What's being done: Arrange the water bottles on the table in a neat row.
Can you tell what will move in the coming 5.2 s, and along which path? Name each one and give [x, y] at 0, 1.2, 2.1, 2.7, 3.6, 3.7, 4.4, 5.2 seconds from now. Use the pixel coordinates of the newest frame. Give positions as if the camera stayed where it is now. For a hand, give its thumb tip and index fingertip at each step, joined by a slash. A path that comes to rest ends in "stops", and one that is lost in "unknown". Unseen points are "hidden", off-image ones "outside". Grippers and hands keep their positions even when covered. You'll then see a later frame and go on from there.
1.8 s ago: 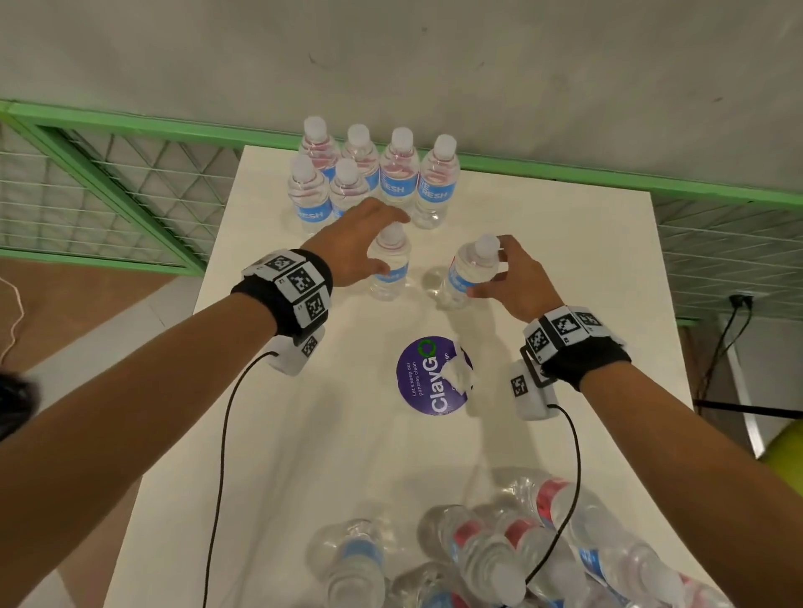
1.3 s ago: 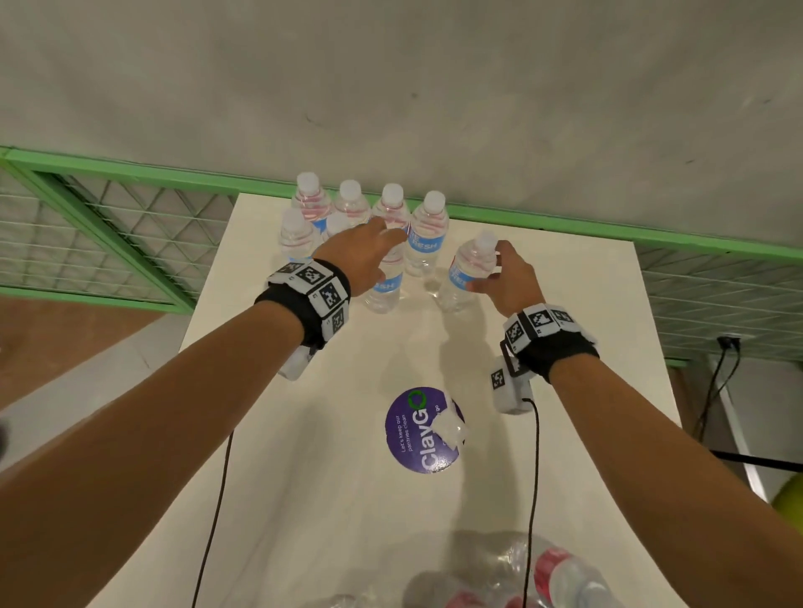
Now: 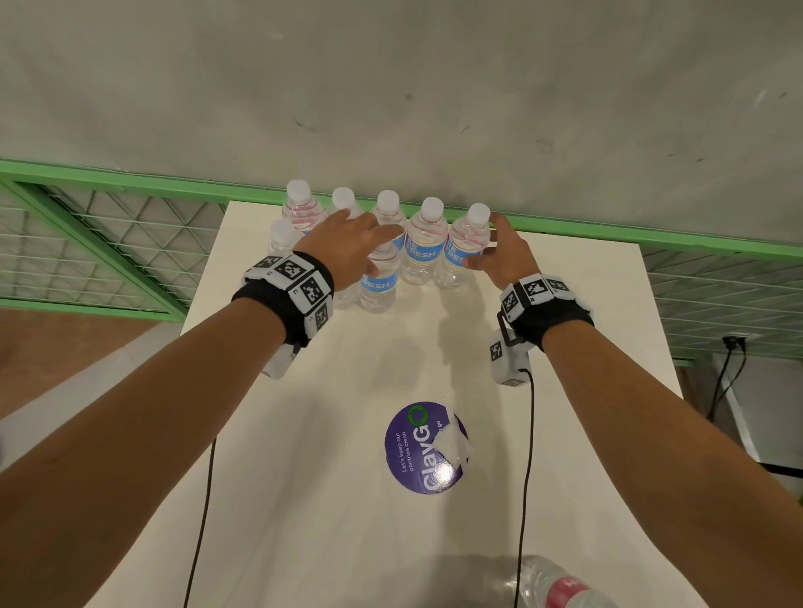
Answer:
small clear water bottle: hidden hidden outside [399, 381] [421, 308] [421, 300] [422, 289] [420, 279]
small clear water bottle: hidden hidden outside [503, 422] [503, 313] [504, 296] [506, 256] [504, 253]
left hand: [373, 264]/[397, 223] [380, 271]/[392, 224] outside [400, 400]/[421, 342] [423, 308]/[440, 258] [423, 299]/[439, 248] [421, 286]/[436, 237] [424, 280]/[424, 229]
right hand: [462, 261]/[478, 224] [474, 300]/[498, 257] outside [486, 393]/[496, 370] [497, 327]/[518, 291] [502, 311]/[520, 276] [504, 271]/[521, 242] [501, 270]/[517, 241]

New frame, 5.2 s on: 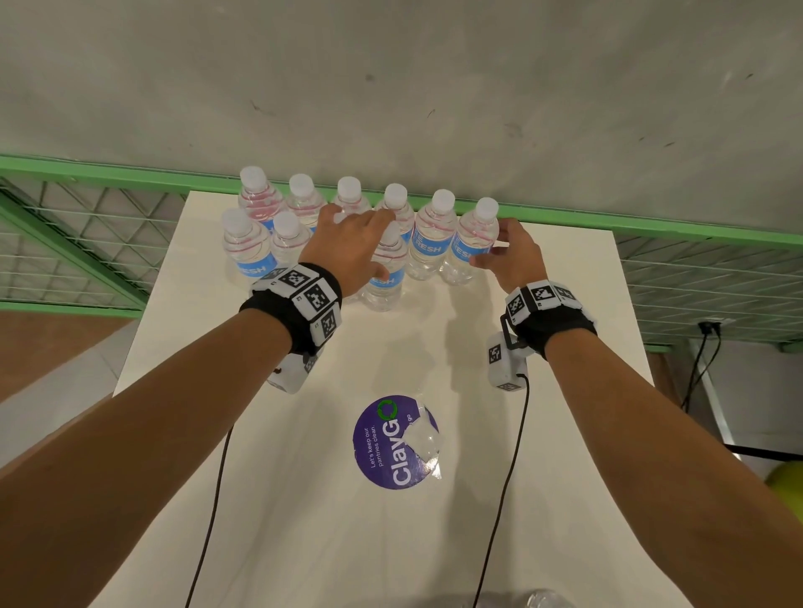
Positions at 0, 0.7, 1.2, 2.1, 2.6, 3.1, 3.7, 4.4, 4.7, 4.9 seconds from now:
small clear water bottle: outside outside outside outside outside [264, 485] [249, 392] [240, 331] [257, 322] [258, 322]
small clear water bottle: hidden hidden hidden outside outside outside [306, 383] [339, 366] [342, 357] [348, 352]
left hand: [389, 270]/[387, 217] [388, 270]/[388, 217] [388, 270]/[389, 213] [286, 476]/[331, 481] outside [265, 563]/[252, 511] [245, 431]/[236, 366] [239, 362]/[216, 301] [249, 347]/[239, 285] [247, 334]/[244, 290]
right hand: [470, 259]/[487, 229] [469, 258]/[487, 231] [468, 258]/[488, 230] [452, 571]/[392, 535] outside [347, 576]/[351, 550] [325, 341]/[356, 329] [355, 380]/[369, 326] [349, 376]/[367, 310] [363, 364]/[355, 307]

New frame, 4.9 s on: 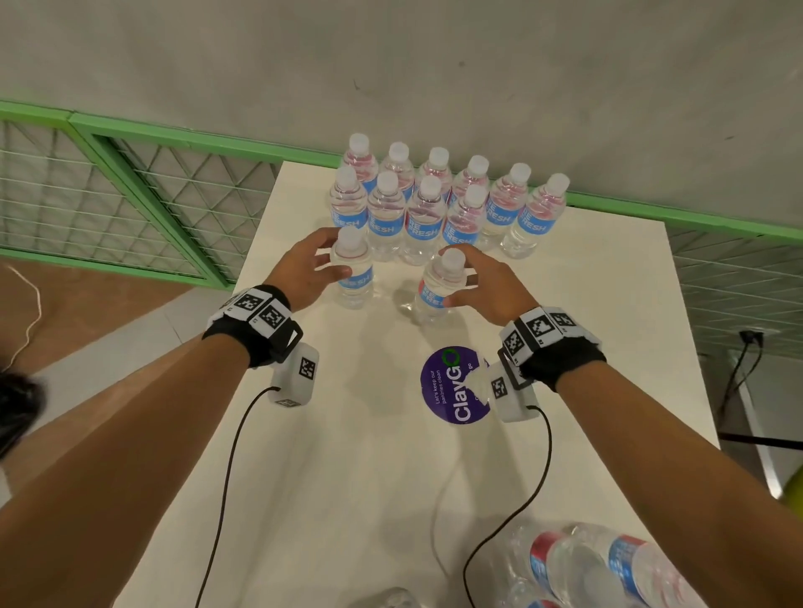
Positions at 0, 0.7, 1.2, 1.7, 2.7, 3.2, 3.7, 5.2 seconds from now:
small clear water bottle: [353, 266] [349, 257] [350, 248] [348, 242] [341, 240] [343, 241] [340, 231] [340, 231]
small clear water bottle: [439, 287] [494, 261] [501, 238] stops
small clear water bottle: hidden hidden hidden hidden hidden hidden outside [350, 315]
small clear water bottle: hidden hidden hidden hidden hidden hidden outside [437, 325]
left hand: [349, 271]/[348, 235] [346, 262]/[343, 225] [344, 254]/[342, 217] [341, 248]/[335, 215] [333, 246]/[330, 213] [334, 249]/[326, 212] [374, 449]/[399, 453] [366, 331]/[352, 273]
right hand: [444, 304]/[440, 256] [496, 275]/[511, 241] [502, 250]/[519, 222] [498, 248]/[518, 218] [500, 248]/[515, 221] [499, 255]/[522, 226] [479, 518]/[431, 474] [434, 333]/[436, 287]

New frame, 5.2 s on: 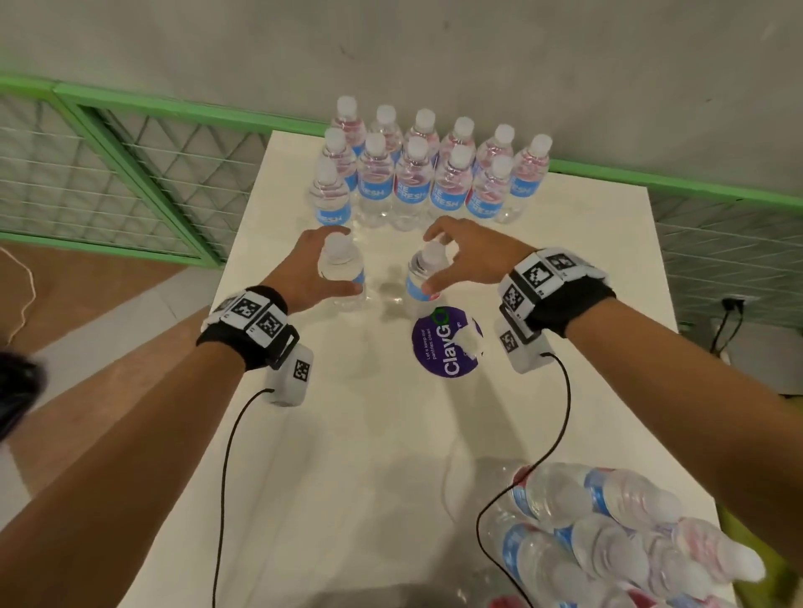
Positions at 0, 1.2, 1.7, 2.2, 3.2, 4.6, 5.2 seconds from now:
small clear water bottle: [343, 270] [367, 248] [373, 240] [382, 218] [373, 213] stops
small clear water bottle: [425, 278] [457, 262] [512, 235] [521, 210] stops
small clear water bottle: hidden hidden hidden hidden hidden [550, 583] [607, 574]
small clear water bottle: hidden hidden hidden hidden hidden [534, 521] [544, 475]
left hand: [358, 287]/[344, 233] [373, 262]/[358, 218] [364, 246]/[374, 189] [369, 222]/[384, 176] [356, 208]/[374, 164] outside [538, 575]/[584, 570]
right hand: [422, 285]/[424, 244] [461, 281]/[464, 238] [519, 249]/[530, 219] [525, 225]/[538, 198] [524, 217]/[540, 189] [528, 560]/[486, 514] [569, 475]/[552, 450]

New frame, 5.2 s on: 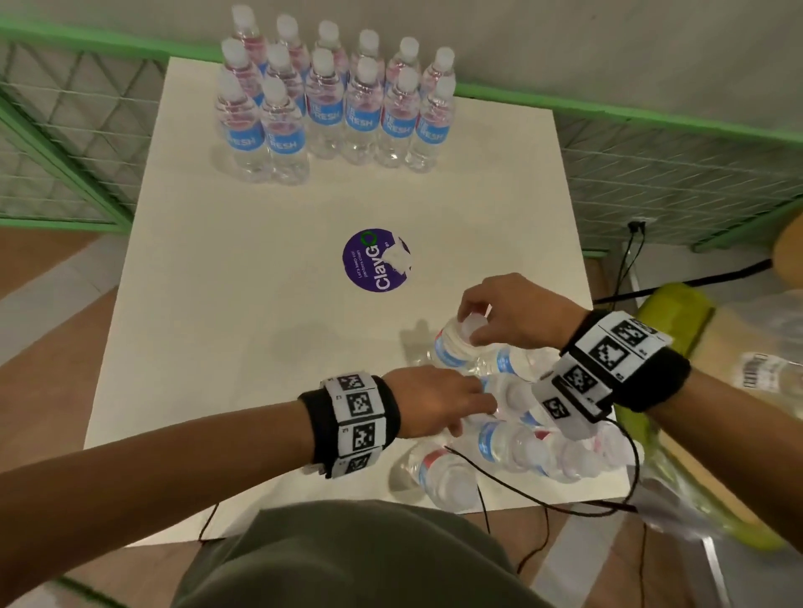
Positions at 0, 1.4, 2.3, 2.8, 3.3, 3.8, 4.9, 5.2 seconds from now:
small clear water bottle: [499, 396] [250, 188] [243, 155] stops
small clear water bottle: [457, 343] [351, 184] [331, 142] [325, 136] stops
left hand: [454, 418]/[490, 409] [250, 222]/[248, 159] [241, 178]/[228, 136] [239, 179]/[227, 141] [238, 177]/[228, 141] [238, 179]/[228, 140] [256, 188]/[232, 162] [256, 227]/[237, 213]
right hand: [475, 337]/[462, 322] [355, 204]/[360, 163] [331, 157]/[347, 131] [331, 150]/[339, 125] [331, 150]/[339, 123] [327, 151]/[337, 123] [325, 145]/[340, 123] [330, 158]/[351, 139]

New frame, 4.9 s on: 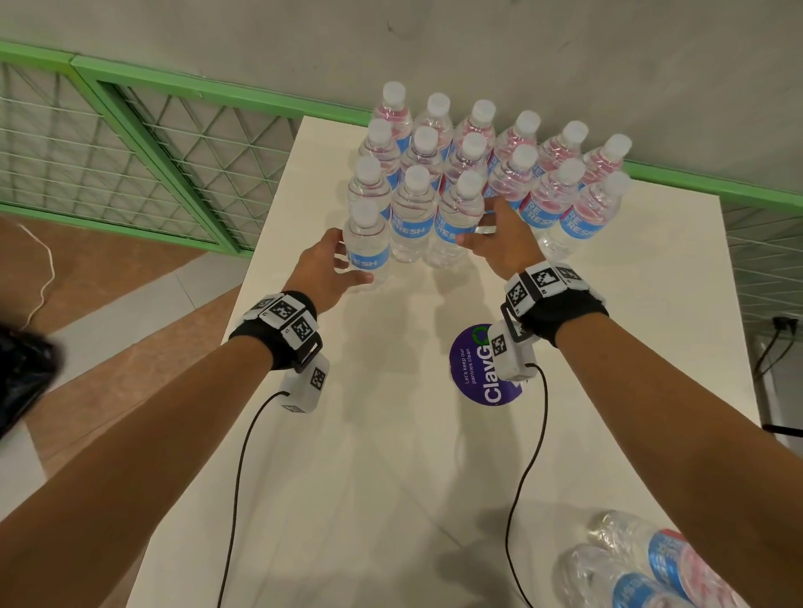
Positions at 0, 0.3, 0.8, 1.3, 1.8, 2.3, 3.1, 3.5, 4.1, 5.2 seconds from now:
small clear water bottle: hidden hidden outside outside outside outside [504, 547] [436, 289] [430, 281] [430, 257]
small clear water bottle: [652, 552] [652, 552] [652, 552] [665, 543] [668, 540] [669, 536] [624, 460] [505, 292] [498, 279] [497, 240]
left hand: [372, 274]/[351, 240] [363, 312]/[346, 293] outside outside outside outside [523, 527]/[537, 497] [457, 272]/[454, 249] [432, 276]/[454, 242] [423, 252]/[447, 215]
right hand: [456, 234]/[475, 207] [464, 253]/[486, 227] [751, 484]/[743, 440] [729, 593]/[719, 570] [727, 583]/[726, 559] [732, 570]/[728, 545] [685, 479]/[670, 450] [542, 292]/[524, 271] [507, 272]/[511, 244] [498, 258]/[524, 227]

